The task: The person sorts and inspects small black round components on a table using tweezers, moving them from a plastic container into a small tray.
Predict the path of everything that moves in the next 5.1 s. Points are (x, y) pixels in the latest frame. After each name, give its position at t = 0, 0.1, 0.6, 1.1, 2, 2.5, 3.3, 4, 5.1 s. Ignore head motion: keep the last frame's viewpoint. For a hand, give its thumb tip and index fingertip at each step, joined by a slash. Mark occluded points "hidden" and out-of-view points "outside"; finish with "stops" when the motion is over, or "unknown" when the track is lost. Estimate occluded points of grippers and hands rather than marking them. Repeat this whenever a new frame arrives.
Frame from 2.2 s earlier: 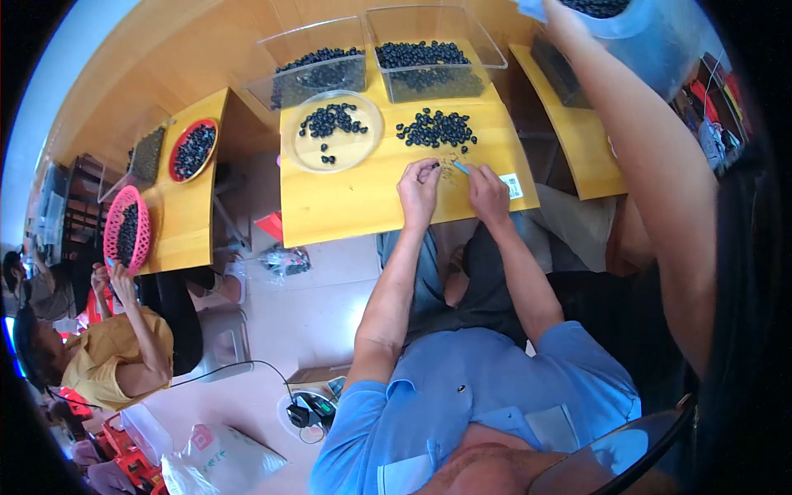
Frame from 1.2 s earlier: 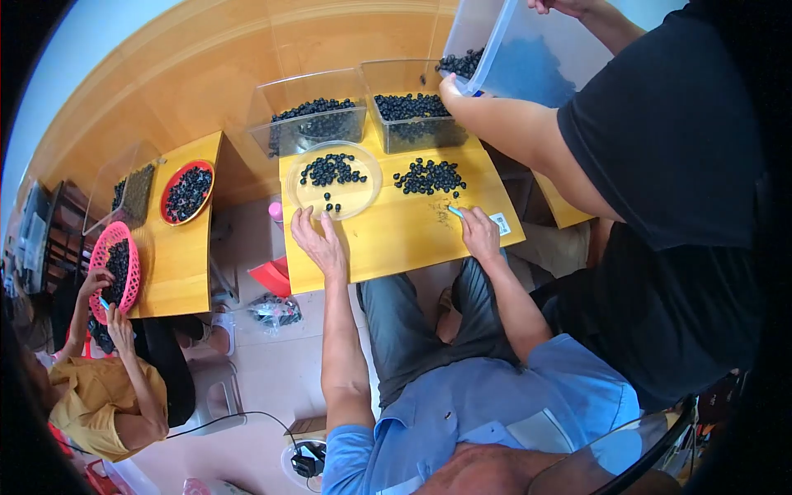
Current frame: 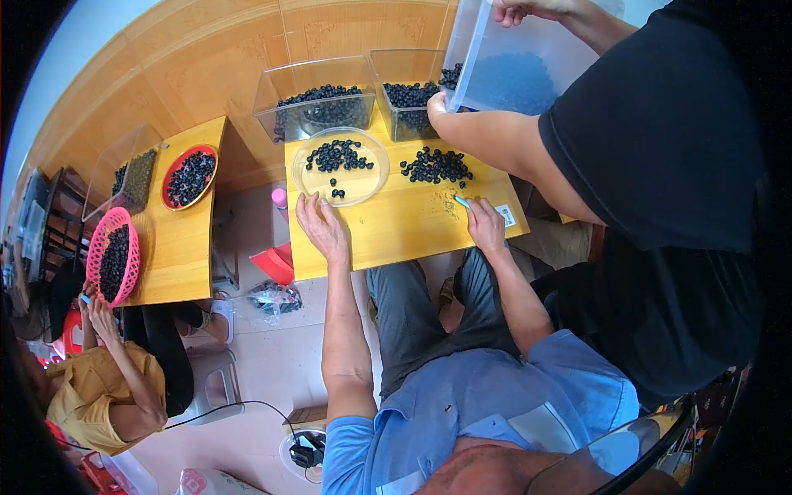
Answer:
light blue hand tool: (462, 202) (461, 202) (457, 203) (450, 208) (448, 208) (449, 208) (449, 208) (449, 207) (441, 132)
clear rectangular bin of black pieces: (413, 99) (413, 99) (413, 99) (413, 99) (413, 99) (413, 99) (413, 99) (413, 99) (432, 106)
right hand: (469, 209)/(468, 200) (469, 210)/(468, 200) (465, 211)/(463, 203) (458, 214)/(455, 206) (458, 215)/(455, 207) (457, 216)/(456, 208) (458, 216)/(455, 206) (457, 215)/(456, 207) (440, 137)/(447, 132)

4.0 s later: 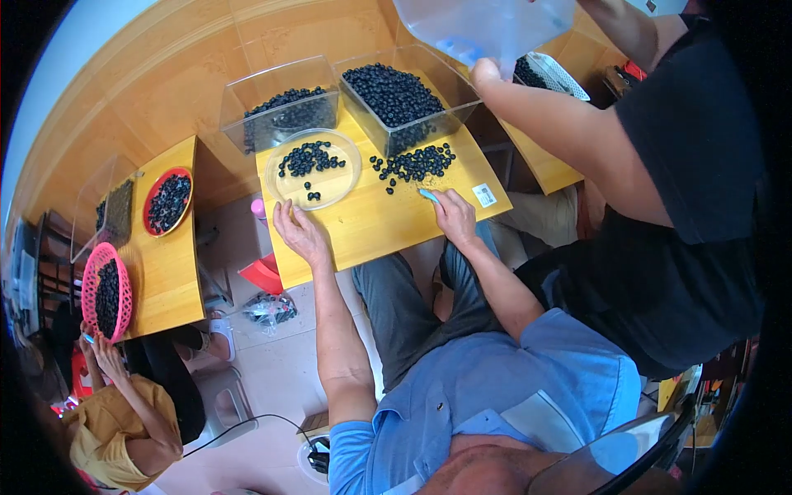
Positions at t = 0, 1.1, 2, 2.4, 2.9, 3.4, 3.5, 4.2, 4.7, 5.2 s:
light blue hand tool: (427, 194) (409, 121) (453, 138) (421, 150) (447, 164) (440, 166) (438, 166) (436, 168) (444, 169) (417, 192)
right hand: (437, 202)/(434, 193) (409, 126)/(416, 120) (454, 143)/(454, 136) (424, 156)/(426, 156) (451, 170)/(453, 169) (452, 173)/(450, 170) (451, 174)/(449, 170) (450, 173)/(449, 171) (448, 179)/(448, 171) (434, 200)/(428, 187)

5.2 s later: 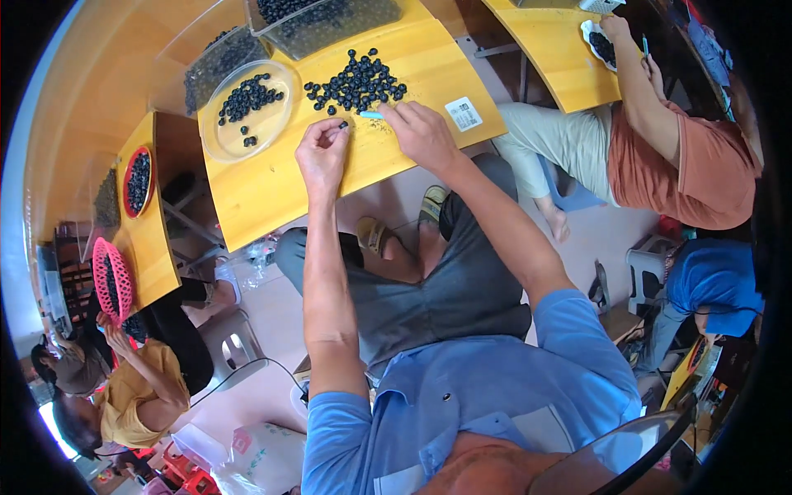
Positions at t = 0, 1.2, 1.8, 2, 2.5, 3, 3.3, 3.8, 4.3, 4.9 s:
small black round piece: (343, 125) (350, 125) (328, 119) (259, 91) hidden hidden hidden hidden hidden hidden
small black round piece: (332, 110) (332, 110) (332, 110) (332, 110) (330, 115) (331, 121) (338, 121) (353, 123) (353, 124) (306, 116)
left hand: (346, 130)/(339, 121) (352, 128)/(335, 116) (322, 122)/(318, 116) (269, 100)/(263, 88) (337, 116)/(327, 109) (328, 121)/(325, 118) (339, 125)/(336, 115) (356, 126)/(345, 109) (357, 128)/(344, 109) (309, 117)/(303, 110)

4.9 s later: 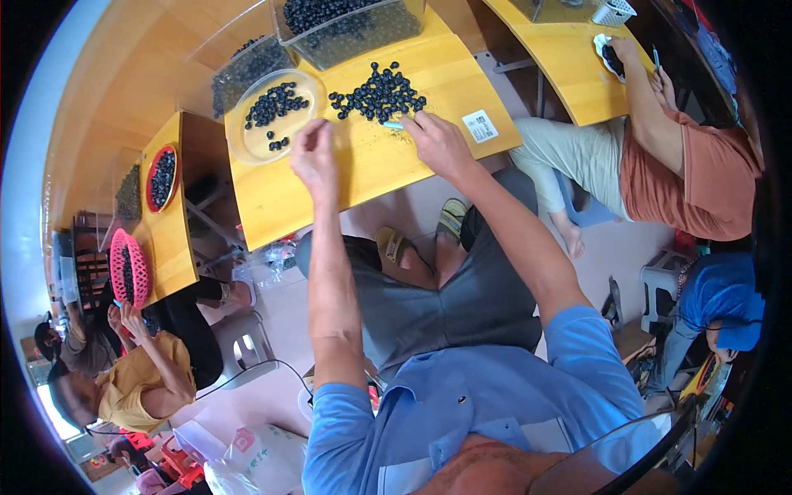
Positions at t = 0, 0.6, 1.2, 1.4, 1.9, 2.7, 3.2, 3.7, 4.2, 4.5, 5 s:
small black round piece: (343, 115) (339, 113) (360, 130) (362, 131) (374, 131) (366, 127) hidden hidden hidden hidden hidden
small black round piece: hidden hidden (334, 104) (334, 104) (334, 104) (334, 104) (334, 104) (344, 119) (353, 126) (367, 129) (372, 132)
left hand: (330, 125)/(325, 118) (344, 114)/(333, 110) (365, 132)/(360, 124) (368, 133)/(362, 123) (377, 135)/(367, 120) (367, 131)/(358, 122) (317, 105)/(315, 94) (350, 119)/(344, 114) (358, 128)/(355, 121) (369, 133)/(365, 127) (376, 136)/(365, 121)

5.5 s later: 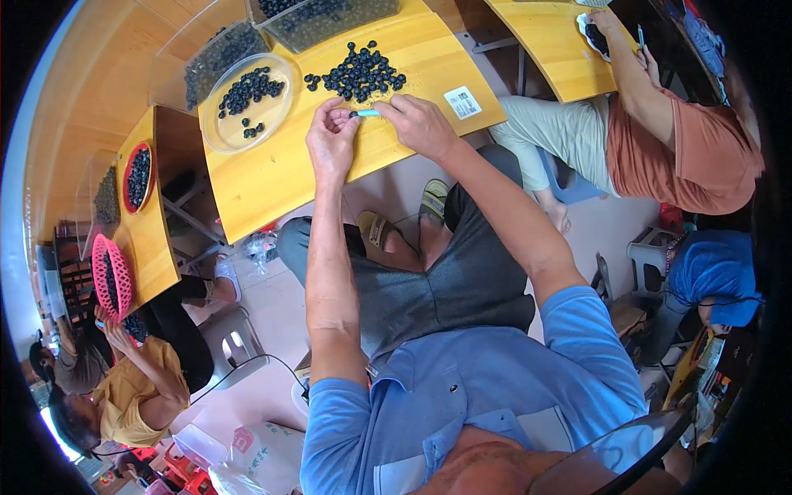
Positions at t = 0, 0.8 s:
left hand: (358, 117)/(343, 100) (293, 87)/(295, 71)

